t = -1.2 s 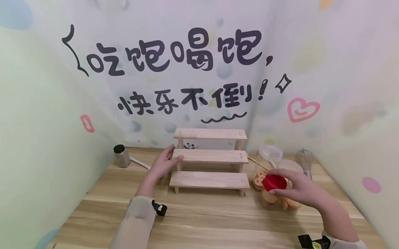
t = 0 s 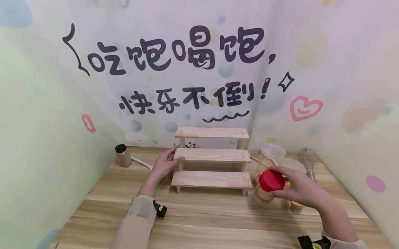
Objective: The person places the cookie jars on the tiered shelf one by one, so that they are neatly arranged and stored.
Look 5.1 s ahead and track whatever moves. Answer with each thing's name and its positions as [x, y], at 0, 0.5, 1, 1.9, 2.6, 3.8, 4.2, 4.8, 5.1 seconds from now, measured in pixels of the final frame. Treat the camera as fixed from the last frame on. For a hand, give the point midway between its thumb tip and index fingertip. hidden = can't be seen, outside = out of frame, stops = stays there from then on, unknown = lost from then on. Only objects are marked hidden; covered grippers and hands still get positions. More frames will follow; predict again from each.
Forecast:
red-lidded cookie jar: [269, 185] [247, 159] [217, 131] [202, 120] stops
right hand: [266, 183] [249, 152] [216, 123] [199, 112] [200, 110] [271, 141] [273, 151] stops

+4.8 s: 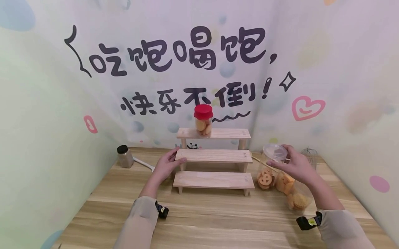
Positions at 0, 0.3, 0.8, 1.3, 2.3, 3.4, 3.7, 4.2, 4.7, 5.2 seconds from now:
tall clear jar of smiley cookies: [270, 167] [270, 166] [270, 161] [274, 142] [241, 111] [228, 113] stops
right hand: [275, 154] [274, 153] [275, 149] [277, 131] [246, 100] [230, 98] [229, 99] [233, 95] [241, 99] [291, 143]

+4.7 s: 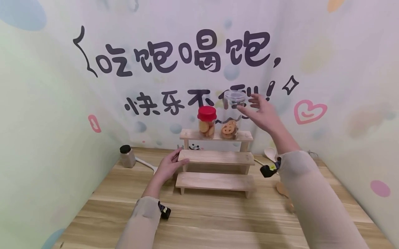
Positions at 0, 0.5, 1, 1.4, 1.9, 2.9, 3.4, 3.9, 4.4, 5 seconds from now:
small clear jar of round cookies: [292, 204] [292, 204] [292, 204] [308, 196] [309, 196] [300, 171] [272, 156] [242, 149] [212, 148] [209, 146]
right hand: [245, 101] [294, 145] [309, 183] [301, 193] [303, 191] [293, 170] [268, 153] [239, 145] [209, 144] [206, 143]

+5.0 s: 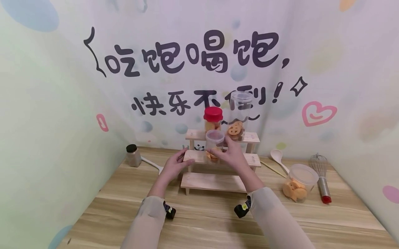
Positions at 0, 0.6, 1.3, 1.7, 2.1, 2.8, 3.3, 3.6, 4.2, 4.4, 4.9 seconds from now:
wide clear jar of orange cookies: [299, 183] [299, 183] [299, 183] [299, 183] [299, 183] [301, 183] [301, 183] [302, 182] [304, 174] [301, 164] [273, 152]
right hand: [212, 144] [211, 143] [215, 143] [261, 149] [296, 164] [303, 176] [303, 178] [304, 176] [304, 167] [302, 157] [274, 144]

